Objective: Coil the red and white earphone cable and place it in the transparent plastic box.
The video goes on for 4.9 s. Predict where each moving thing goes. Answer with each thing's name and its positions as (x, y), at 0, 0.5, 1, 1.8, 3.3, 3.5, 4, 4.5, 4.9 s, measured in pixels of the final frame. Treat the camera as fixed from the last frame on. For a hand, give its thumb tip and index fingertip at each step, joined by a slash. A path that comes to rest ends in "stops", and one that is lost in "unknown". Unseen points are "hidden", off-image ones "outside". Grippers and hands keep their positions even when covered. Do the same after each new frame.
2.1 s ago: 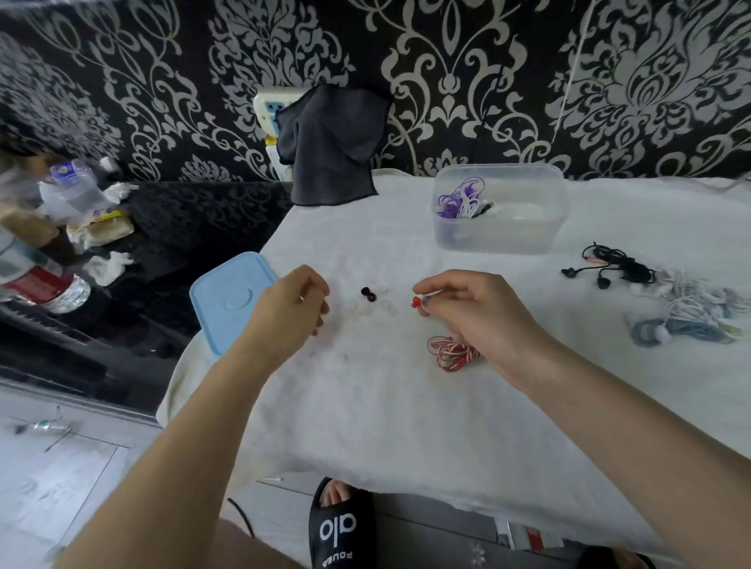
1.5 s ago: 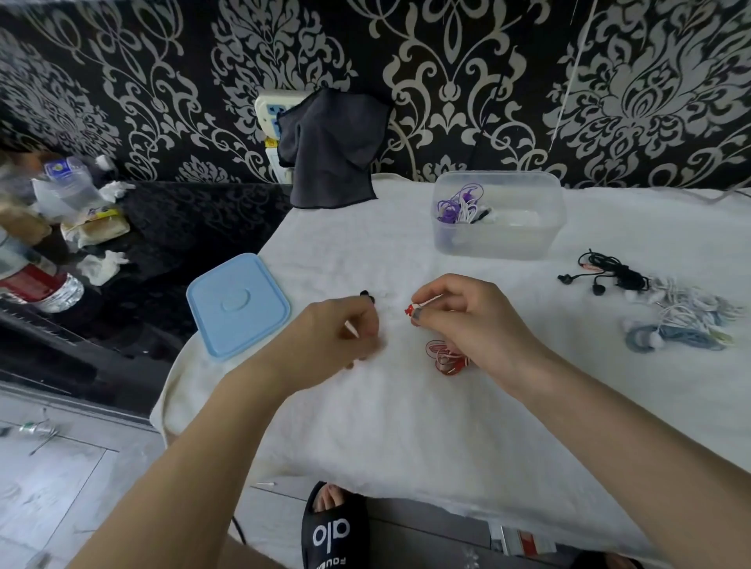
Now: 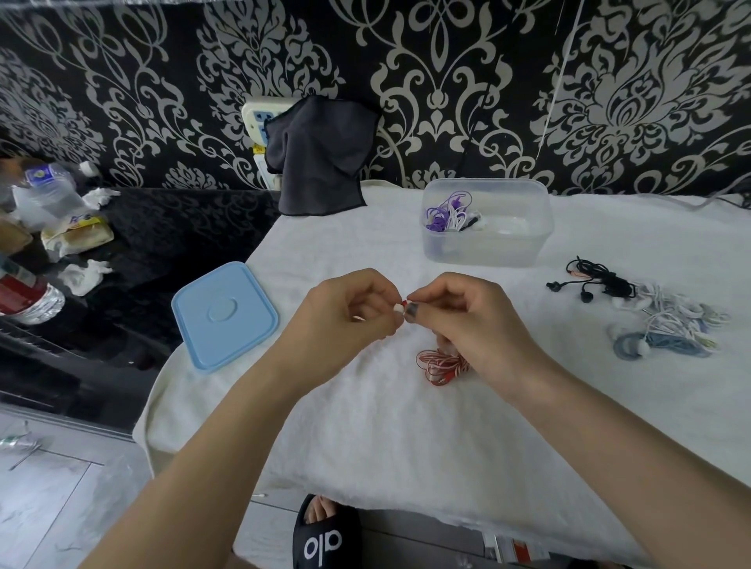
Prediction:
red and white earphones: (441, 365) (445, 366) (444, 367) (440, 366) (433, 372) (432, 370) (435, 374) stops
translucent white ear tip: (398, 309) (400, 305) (406, 295) (418, 279) (415, 278) (419, 277) (414, 279) (410, 281) (408, 285)
left hand: (394, 317)/(395, 308) (399, 311)/(395, 305) (404, 299)/(399, 300) (412, 287)/(410, 282) (417, 285)/(408, 286) (406, 270)/(411, 287) (415, 284)/(413, 290) (417, 291)/(404, 292) (415, 290)/(409, 285)
right hand: (411, 307)/(412, 307) (414, 307)/(407, 312) (418, 302)/(407, 303) (424, 291)/(414, 294) (425, 286)/(418, 285) (425, 283)/(414, 284) (427, 282)/(430, 291) (428, 281)/(418, 288) (422, 292)/(413, 295)

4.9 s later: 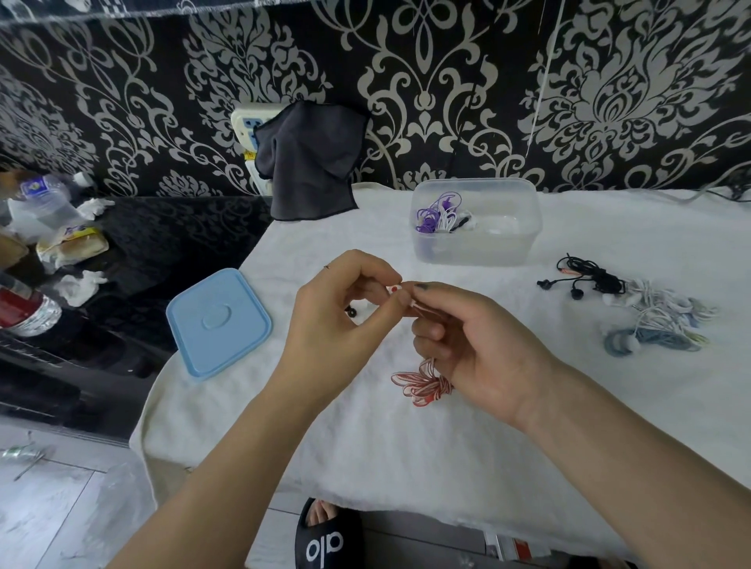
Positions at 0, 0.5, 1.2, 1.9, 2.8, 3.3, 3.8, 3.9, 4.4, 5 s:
translucent white ear tip: hidden hidden hidden hidden (355, 321) (372, 316) (380, 311) (381, 311) (391, 313) (394, 304)
left hand: (402, 294)/(395, 289) (390, 307)/(390, 286) (365, 308)/(370, 314) (313, 292)/(322, 292) (354, 325)/(350, 321) (372, 325)/(374, 317) (377, 318)/(377, 311) (381, 318)/(380, 310) (393, 322)/(384, 312) (397, 310)/(386, 307)
right hand: (409, 295)/(399, 299) (410, 308)/(401, 293) (401, 311)/(388, 304) (398, 300)/(384, 288) (386, 310)/(383, 310) (388, 310)/(385, 310) (391, 306)/(391, 313) (392, 309)/(391, 316) (404, 311)/(397, 320) (402, 312)/(396, 323)

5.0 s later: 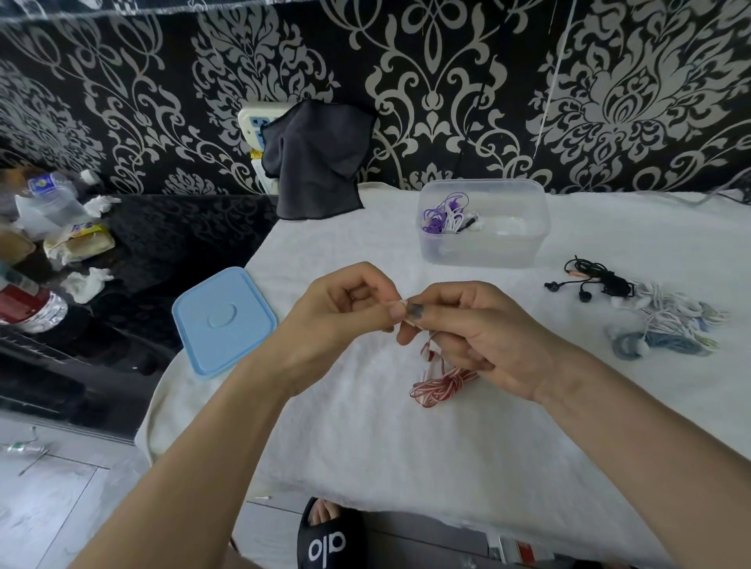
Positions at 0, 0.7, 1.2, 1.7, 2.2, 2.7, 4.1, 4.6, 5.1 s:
red and white earphones: (442, 385) (442, 386) (447, 383) (453, 383) (450, 380) (455, 380) stops
translucent white ear tip: (402, 305) (406, 291) (402, 294) (406, 291) (409, 285) (405, 285) (402, 287) (403, 283) (412, 283)
left hand: (405, 311)/(394, 308) (402, 295)/(397, 292) (401, 301)/(393, 299) (406, 294)/(401, 291) (404, 289)/(403, 286) (400, 286)/(400, 291) (407, 293)/(404, 293) (406, 293)/(404, 279) (397, 279)/(409, 281)
right hand: (410, 312)/(405, 324) (418, 303)/(400, 303) (427, 308)/(405, 306) (421, 299)/(407, 298) (420, 295)/(408, 292) (418, 294)/(403, 294) (428, 296)/(408, 294) (429, 285)/(405, 290) (429, 284)/(410, 292)

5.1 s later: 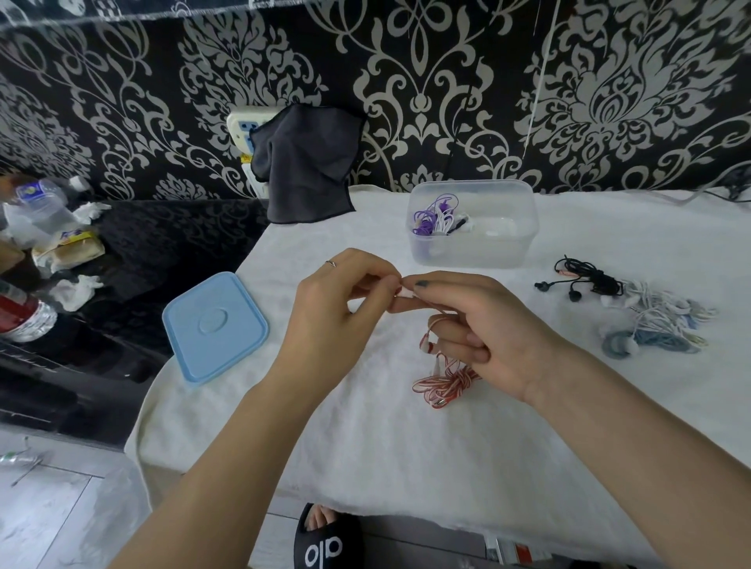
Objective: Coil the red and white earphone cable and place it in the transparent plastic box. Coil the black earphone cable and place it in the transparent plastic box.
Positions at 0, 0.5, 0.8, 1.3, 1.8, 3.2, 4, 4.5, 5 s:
red and white earphones: (446, 384) (444, 381) (442, 382) (443, 378) (447, 381) (461, 216) stops
black earphones: (587, 277) (587, 277) (587, 277) (587, 277) (587, 277) (587, 277) (587, 277) (555, 291) (491, 320)
left hand: (385, 282)/(397, 284) (398, 287)/(403, 287) (397, 285)/(410, 280) (396, 288)/(393, 283) (432, 363)/(408, 333) (430, 213)/(422, 195) (439, 250)/(430, 213) (471, 326)/(459, 299) (467, 311)/(467, 298)
right hand: (417, 287)/(398, 295) (417, 296)/(404, 288) (416, 291)/(404, 294) (421, 288)/(408, 284) (444, 330)/(437, 325) (454, 207)/(460, 207) (536, 180)/(520, 178) (571, 293)/(552, 290) (489, 297)/(479, 293)

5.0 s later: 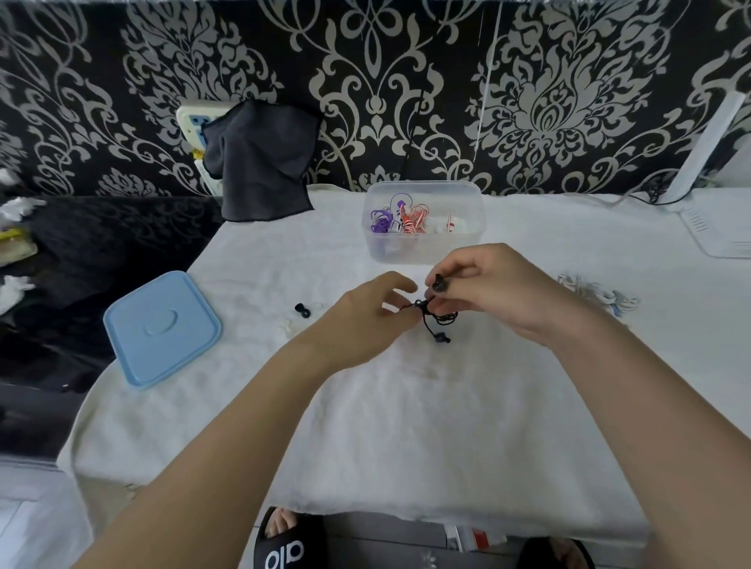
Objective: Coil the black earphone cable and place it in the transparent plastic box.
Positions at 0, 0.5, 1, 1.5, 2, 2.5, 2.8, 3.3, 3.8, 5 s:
black earphones: (435, 310) (404, 312) (411, 315) (396, 327) (392, 346) (399, 350) (412, 357) (398, 350) (395, 341) (397, 337)
black ear tip: (299, 307) (299, 307) (299, 307) (299, 307) (301, 309) (303, 310) (304, 311) (346, 292) (359, 301) (362, 288)
left hand: (418, 304)/(420, 292) (391, 306)/(403, 289) (412, 350)/(397, 343) (390, 320)/(373, 339) (374, 298)/(362, 328) (281, 294)/(300, 284) (301, 310)/(308, 306) (339, 294)/(341, 293) (355, 306)/(359, 301) (351, 299)/(359, 292)
right hand: (439, 291)/(430, 287) (410, 328)/(396, 288) (415, 317)/(410, 296) (425, 306)/(400, 276) (380, 321)/(376, 308) (385, 308)/(380, 308) (377, 320)/(374, 308) (381, 293)/(379, 292) (382, 290)/(375, 289) (376, 286)/(375, 291)

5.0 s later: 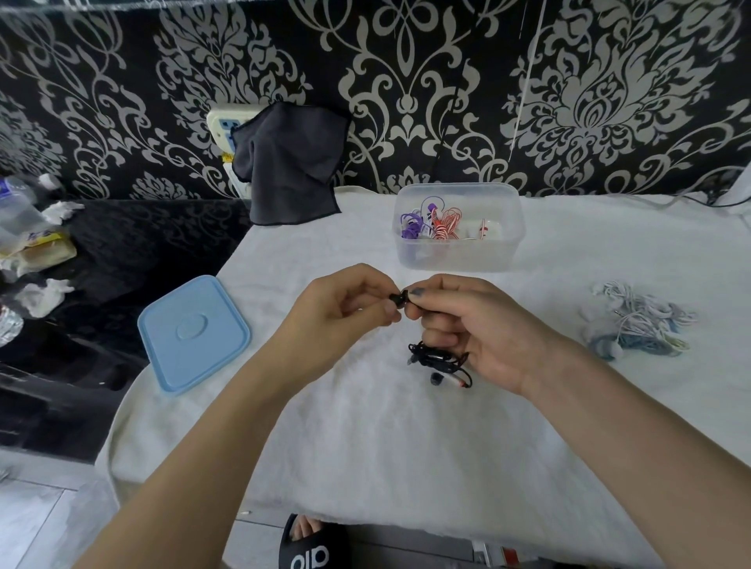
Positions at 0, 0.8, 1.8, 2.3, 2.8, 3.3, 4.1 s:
black earphones: (438, 358) (443, 356) (443, 354) (439, 347) (439, 349) (430, 352) (416, 354)
black ear tip: (395, 299) (404, 294) (404, 290) (406, 284) (407, 286) (408, 284) (406, 279)
left hand: (384, 310)/(392, 304) (393, 304)/(402, 291) (394, 302)/(402, 289) (392, 295)/(396, 286) (396, 296)/(399, 290) (396, 294)/(395, 287) (396, 291)/(397, 282)
right hand: (410, 297)/(410, 303) (418, 292)/(414, 301) (421, 284)/(418, 290) (421, 281)/(414, 281) (419, 281)/(429, 289) (419, 276)/(433, 290) (419, 275)/(421, 294)

